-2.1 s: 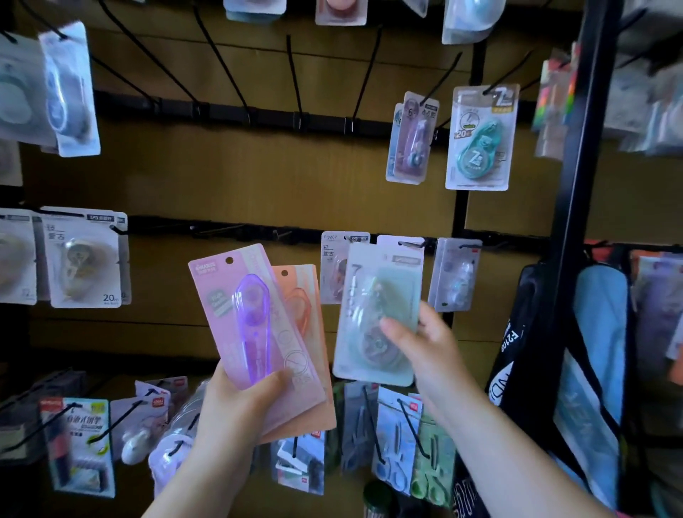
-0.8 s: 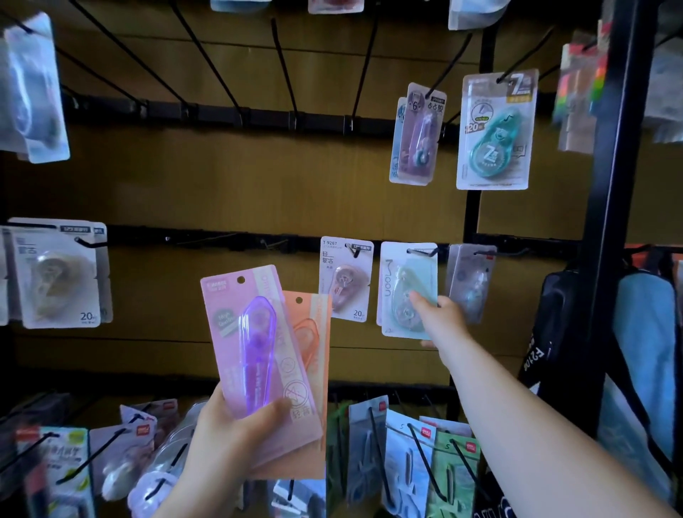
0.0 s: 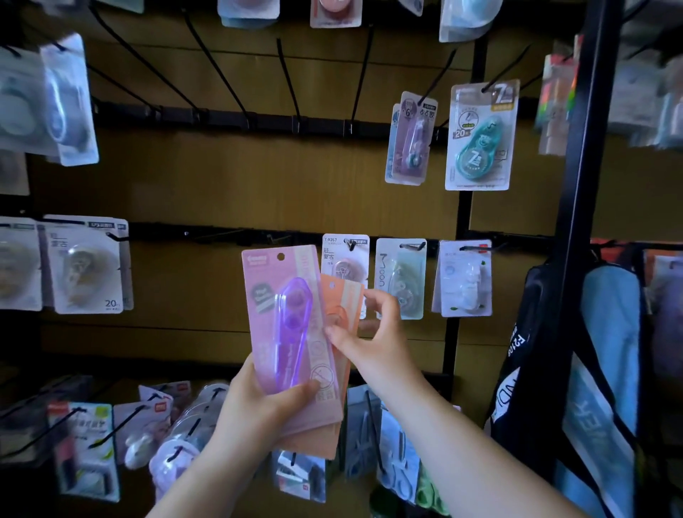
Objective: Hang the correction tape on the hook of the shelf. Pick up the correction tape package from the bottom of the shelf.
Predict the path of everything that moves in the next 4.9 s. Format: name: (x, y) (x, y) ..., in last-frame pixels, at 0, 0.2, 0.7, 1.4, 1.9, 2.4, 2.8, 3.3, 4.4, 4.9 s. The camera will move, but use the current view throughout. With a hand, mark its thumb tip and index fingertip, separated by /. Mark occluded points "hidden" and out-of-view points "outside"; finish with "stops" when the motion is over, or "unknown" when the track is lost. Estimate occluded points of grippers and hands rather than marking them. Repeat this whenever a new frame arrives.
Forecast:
purple correction tape pack: (290, 334) (295, 340) (272, 320) (288, 308) (294, 290) (292, 270) stops
orange correction tape pack: (341, 326) (345, 356) (236, 430) (158, 373) (164, 355) (152, 351) (147, 307) (170, 307) (228, 281) (216, 296)
left hand: (324, 383)/(301, 353) (317, 391)/(299, 362) (272, 373)/(237, 351) (179, 379)/(157, 351) (184, 365)/(161, 339) (173, 369)/(152, 341) (161, 316)/(122, 277) (174, 311)/(148, 274) (225, 305)/(201, 295) outside
right hand: (323, 321)/(355, 287) (318, 303)/(337, 264) (307, 280)/(293, 282) (303, 261)/(295, 260) (311, 255)/(306, 256) (267, 285)/(264, 284) (192, 251)/(182, 270) (213, 258)/(199, 274) (253, 268)/(252, 265) (293, 458)/(282, 470)

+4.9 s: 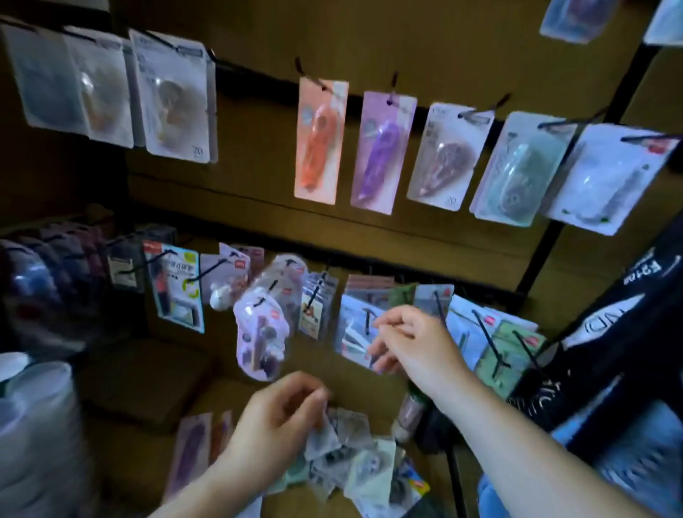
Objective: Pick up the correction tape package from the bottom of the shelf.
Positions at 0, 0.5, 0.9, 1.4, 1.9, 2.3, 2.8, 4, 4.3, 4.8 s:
beige correction tape on white card: hidden (352, 427) (352, 427) (349, 424) (350, 425) (331, 410) (306, 429) (267, 411) (285, 414) (309, 493)
blue-grey correction tape on white card: hidden (312, 426) (312, 426) (312, 426) (312, 426) (312, 426) (312, 426) (279, 438) (305, 435) (266, 483)
left hand: (331, 381)/(326, 408) (314, 498)/(320, 510) (302, 461)/(297, 441) (267, 471)/(260, 445) (264, 483)/(262, 451) (263, 477)/(261, 448) (266, 476)/(262, 447) (246, 483)/(234, 450) (243, 469)/(235, 446) (308, 486)/(300, 469)
right hand: (380, 324)/(373, 330) (398, 490)/(394, 491) (376, 446)/(375, 446) (347, 426)/(364, 435) (344, 433)/(366, 418) (339, 423)/(337, 421) (317, 434)/(324, 431) (282, 416)/(284, 418) (300, 423)/(302, 422) (332, 498)/(334, 503)

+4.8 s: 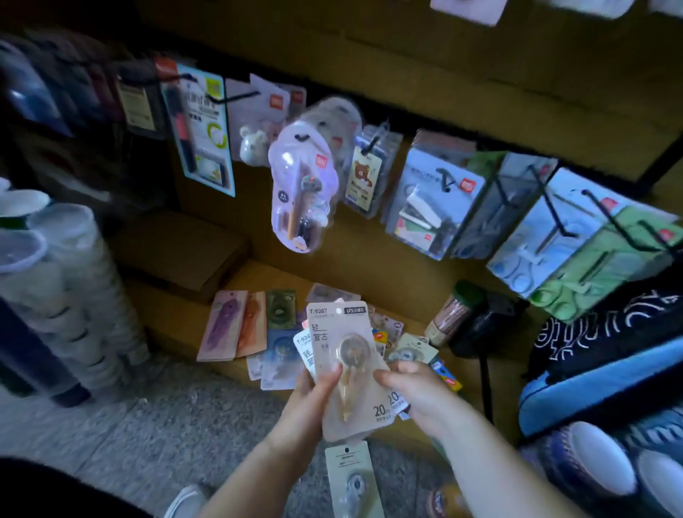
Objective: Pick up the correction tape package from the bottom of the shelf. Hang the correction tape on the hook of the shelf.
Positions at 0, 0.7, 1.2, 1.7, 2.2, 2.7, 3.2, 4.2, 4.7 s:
beige correction tape on white card: (350, 368) (555, 198) outside outside outside outside outside outside outside
blue-grey correction tape on white card: (305, 350) (558, 26) outside outside outside (543, 4) outside outside outside
left hand: (351, 360)/(339, 346) (539, 176)/(488, 109) outside/(653, 19) outside outside (530, 27)/outside outside outside outside
right hand: (372, 378)/(375, 382) (584, 185)/(594, 190) outside outside outside outside outside outside outside

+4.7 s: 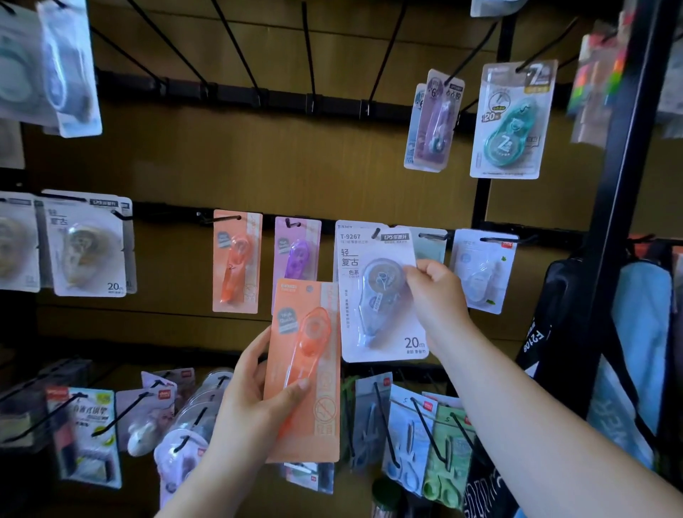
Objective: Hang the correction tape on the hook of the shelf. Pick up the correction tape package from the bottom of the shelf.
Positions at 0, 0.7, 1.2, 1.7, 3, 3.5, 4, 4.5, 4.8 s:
blue-grey correction tape on white card: (382, 294) (359, 270) stops
orange correction tape pack: (304, 371) (260, 366) (223, 328) (195, 293) (228, 278) stops
left hand: (310, 376)/(286, 332) (269, 371)/(237, 324) (226, 339)/(195, 286) (186, 307)/(159, 265) (181, 429)/(196, 417) outside outside outside outside
right hand: (406, 267)/(398, 275) (382, 275)/(391, 264) (250, 277)/(242, 273) (229, 243)/(224, 236) (282, 382)/(274, 398) outside outside outside outside

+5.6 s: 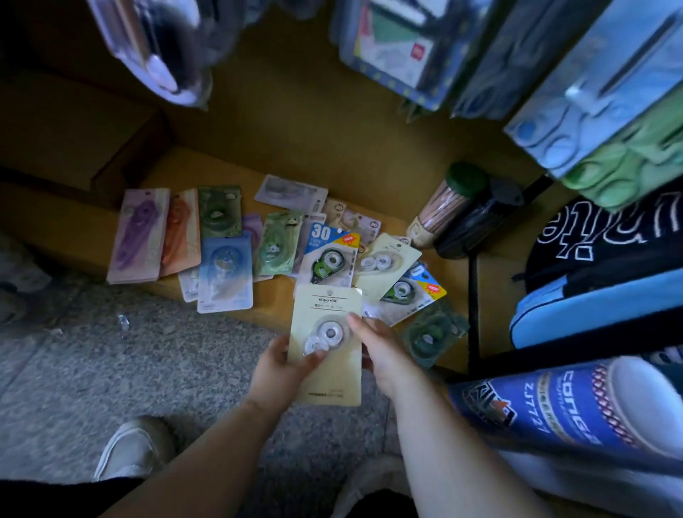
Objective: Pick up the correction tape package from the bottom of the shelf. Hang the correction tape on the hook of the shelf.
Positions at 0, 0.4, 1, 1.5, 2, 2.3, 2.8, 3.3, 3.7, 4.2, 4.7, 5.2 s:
white correction tape on cream card: (326, 345) (310, 268) (329, 271) (347, 270) (392, 260) (381, 300) hidden hidden hidden hidden hidden hidden
white correction tape on cream card: (382, 265) (380, 267) (378, 263) (388, 249) (438, 229) (444, 196) outside hidden hidden hidden hidden hidden
green correction tape on blue-white 30 PET card: (328, 260) (328, 260) (328, 260) (335, 235) (355, 224) (307, 227) hidden hidden hidden hidden hidden hidden
left hand: (321, 348)/(311, 337) (311, 272)/(292, 263) (315, 276)/(304, 272) (343, 272)/(328, 284) (391, 261)/(373, 242) (373, 287)/(357, 250) unknown
right hand: (339, 313)/(337, 327) (387, 278)/(391, 279) (372, 279)/(382, 271) (369, 279)/(365, 263) (406, 266)/(400, 261) (396, 281)/(384, 295) unknown

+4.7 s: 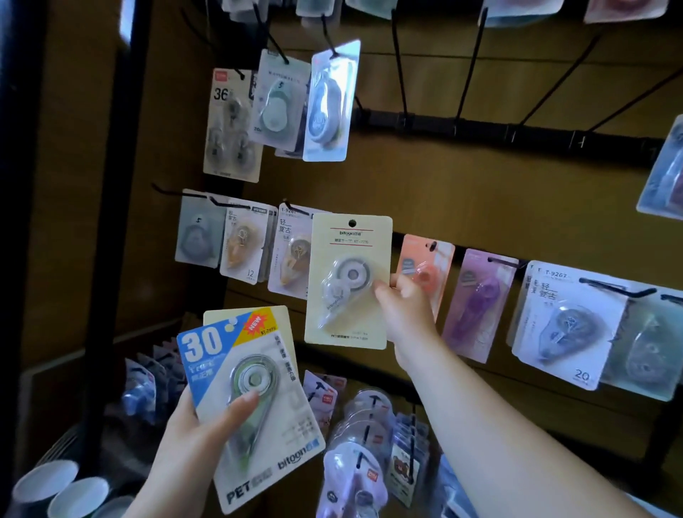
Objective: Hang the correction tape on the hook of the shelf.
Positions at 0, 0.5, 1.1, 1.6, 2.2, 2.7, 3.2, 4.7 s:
white correction tape on cream card: (348, 281) (345, 282) (345, 288) (357, 290) (365, 278) (379, 265) stops
white correction tape on cream card: (277, 319) (266, 322) (262, 319) (257, 315) (270, 313) (312, 309) (396, 363) (522, 316)
green correction tape on blue-white 30 PET card: (251, 406) (239, 407) (236, 404) (228, 402) (240, 395) (274, 392) (434, 328) outside
left hand: (273, 424)/(256, 358) (250, 428)/(247, 360) (243, 389)/(228, 368) (248, 418)/(230, 362) (247, 382)/(236, 362) (288, 379)/(277, 353) (433, 389)/(406, 346) (530, 329)/(506, 286)
right hand: (373, 278)/(365, 284) (370, 278)/(362, 286) (374, 289)/(366, 299) (385, 286)/(381, 290) (387, 275)/(380, 285) (297, 396)/(311, 370) (472, 338)/(483, 350) outside

